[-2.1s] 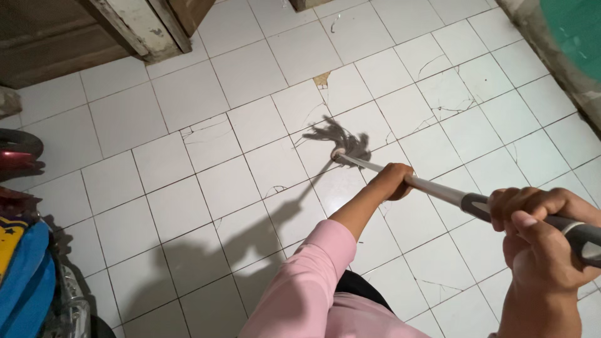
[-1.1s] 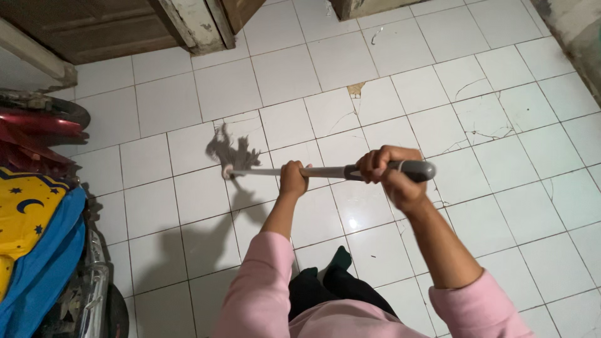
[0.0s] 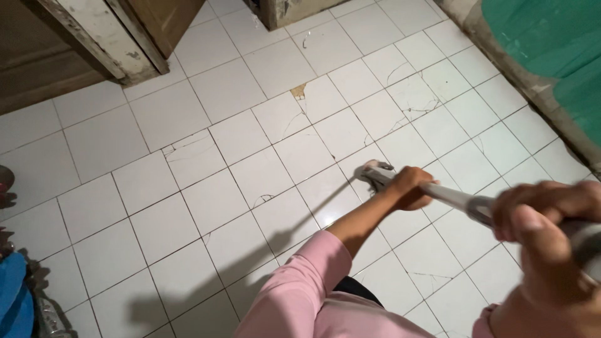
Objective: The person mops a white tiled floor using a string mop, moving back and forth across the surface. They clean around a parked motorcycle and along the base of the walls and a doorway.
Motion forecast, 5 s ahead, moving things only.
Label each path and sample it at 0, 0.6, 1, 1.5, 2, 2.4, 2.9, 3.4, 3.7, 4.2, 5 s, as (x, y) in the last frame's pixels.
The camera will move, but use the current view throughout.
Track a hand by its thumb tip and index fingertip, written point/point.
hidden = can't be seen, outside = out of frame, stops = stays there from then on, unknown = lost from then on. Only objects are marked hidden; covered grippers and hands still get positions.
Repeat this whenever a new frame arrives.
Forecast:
string mop with grey handle: (434, 191) (308, 185) (275, 211) (381, 205) (365, 193) (272, 200) (292, 210) (436, 215) (442, 225) (333, 232) (462, 226)
left hand: (434, 184)/(421, 192) (307, 182)/(304, 187) (271, 210)/(271, 216) (378, 204)/(373, 208) (360, 192)/(356, 193) (268, 197)/(267, 198) (287, 210)/(285, 211) (429, 213)/(421, 215) (430, 221)/(427, 223) (320, 228)/(318, 228) (444, 221)/(438, 224)
right hand: (528, 211)/(540, 232) (373, 176)/(382, 187) (343, 182)/(346, 189) (505, 192)/(514, 212) (461, 193)/(464, 210) (333, 194)/(335, 202) (375, 187)/(375, 193) (582, 236)/(579, 256) (594, 267)/outside (432, 208)/(437, 218) outside

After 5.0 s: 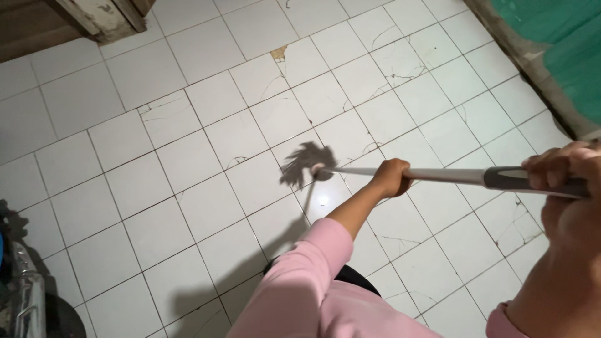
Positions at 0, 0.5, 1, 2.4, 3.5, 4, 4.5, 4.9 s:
string mop with grey handle: (417, 174) (371, 175) (269, 203) (340, 199) (430, 235) (391, 214) (261, 213) (293, 220)
left hand: (409, 176)/(402, 179) (367, 176)/(361, 180) (269, 205)/(267, 210) (339, 194)/(334, 195) (424, 228)/(415, 230) (388, 204)/(381, 204) (263, 203)/(260, 205) (292, 214)/(291, 216)
right hand: (573, 154)/(566, 184) (504, 152)/(499, 179) (336, 168)/(342, 184) (442, 197)/(444, 224) (558, 260)/(566, 295) (482, 248)/(492, 270) (315, 226)/(324, 236) (387, 216)/(387, 228)

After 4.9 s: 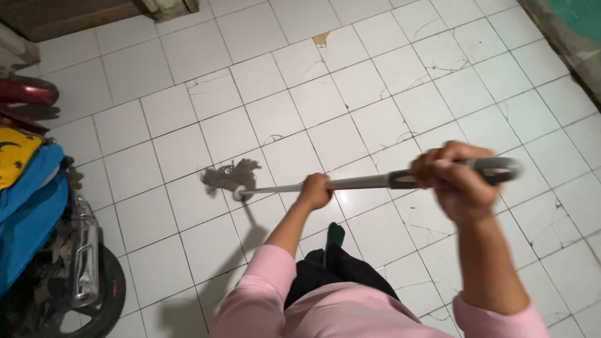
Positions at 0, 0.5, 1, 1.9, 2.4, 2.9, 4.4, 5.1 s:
string mop with grey handle: (337, 184) (458, 189) (405, 180) (412, 182) (474, 182) (388, 159) (503, 197) (392, 172)
left hand: (330, 188)/(328, 189) (448, 192)/(441, 193) (396, 181)/(392, 183) (399, 185)/(397, 188) (466, 188)/(459, 187) (378, 160)/(378, 160) (496, 201)/(488, 198) (388, 173)/(383, 175)
right hand: (446, 167)/(445, 179) (594, 203)/outside (572, 189)/(566, 201) (588, 178)/(588, 195) outside (479, 180)/(485, 191) (596, 221)/outside (495, 175)/(510, 190)

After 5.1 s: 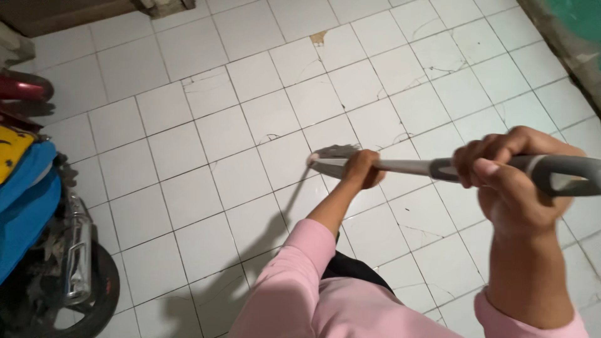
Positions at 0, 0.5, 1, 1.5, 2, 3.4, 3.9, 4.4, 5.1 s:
string mop with grey handle: (385, 165) (272, 178) (333, 184) (438, 198) (333, 199) (427, 245) (297, 262) (386, 255) (385, 269)
left hand: (382, 168)/(377, 169) (269, 178)/(266, 181) (327, 187)/(326, 188) (434, 199)/(428, 202) (326, 197)/(323, 197) (412, 228)/(406, 226) (289, 245)/(285, 247) (368, 236)/(366, 237) (380, 240)/(376, 243)
right hand: (487, 163)/(502, 179) (322, 166)/(332, 174) (452, 152)/(448, 165) (587, 211)/(592, 233) (444, 198)/(444, 210) outside (383, 280)/(388, 285) (567, 301)/(567, 314) outside

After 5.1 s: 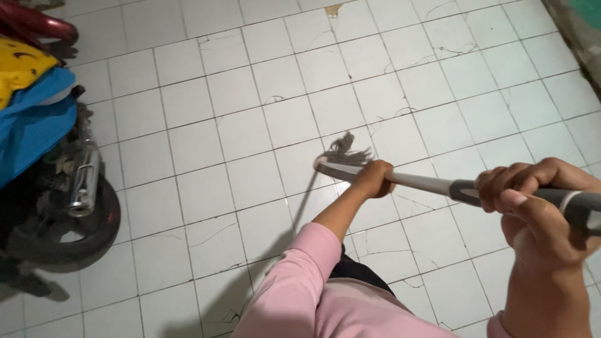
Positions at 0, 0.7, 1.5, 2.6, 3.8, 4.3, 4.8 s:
string mop with grey handle: (397, 177) (265, 195) (453, 195) (250, 197) (425, 189) (431, 182) (313, 181)
left hand: (393, 179)/(389, 181) (265, 195)/(262, 198) (451, 198)/(444, 197) (253, 194)/(250, 195) (423, 187)/(415, 188) (428, 176)/(420, 177) (312, 179)/(306, 182)
right hand: (517, 195)/(524, 208) (323, 180)/(329, 183) (575, 203)/(590, 222) (302, 200)/(304, 199) (495, 195)/(511, 213) (463, 202)/(496, 230) (380, 168)/(397, 174)

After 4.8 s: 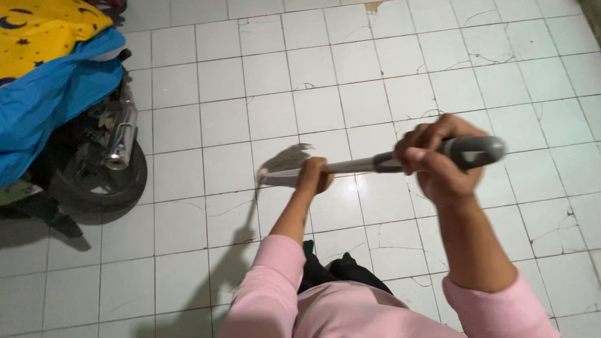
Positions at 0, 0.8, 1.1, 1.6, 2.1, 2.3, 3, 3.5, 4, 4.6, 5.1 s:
string mop with grey handle: (335, 168) (413, 193) (443, 206) (341, 181) (336, 197) (389, 204) (454, 235) (336, 220) (409, 249) (438, 266) (309, 252)
left hand: (331, 171)/(325, 173) (407, 195)/(399, 195) (436, 207)/(427, 208) (333, 184)/(330, 186) (329, 197)/(324, 202) (378, 203)/(372, 206) (440, 232)/(434, 232) (326, 214)/(321, 219) (396, 238)/(390, 240) (428, 255)/(423, 255) (303, 239)/(296, 243)
right hand: (416, 150)/(434, 157) (540, 194)/(572, 207) (545, 213)/(578, 231) (431, 174)/(443, 186) (435, 180)/(449, 190) (545, 210)/(567, 225) outside (433, 223)/(444, 235) (600, 301)/outside outside (391, 277)/(403, 285)

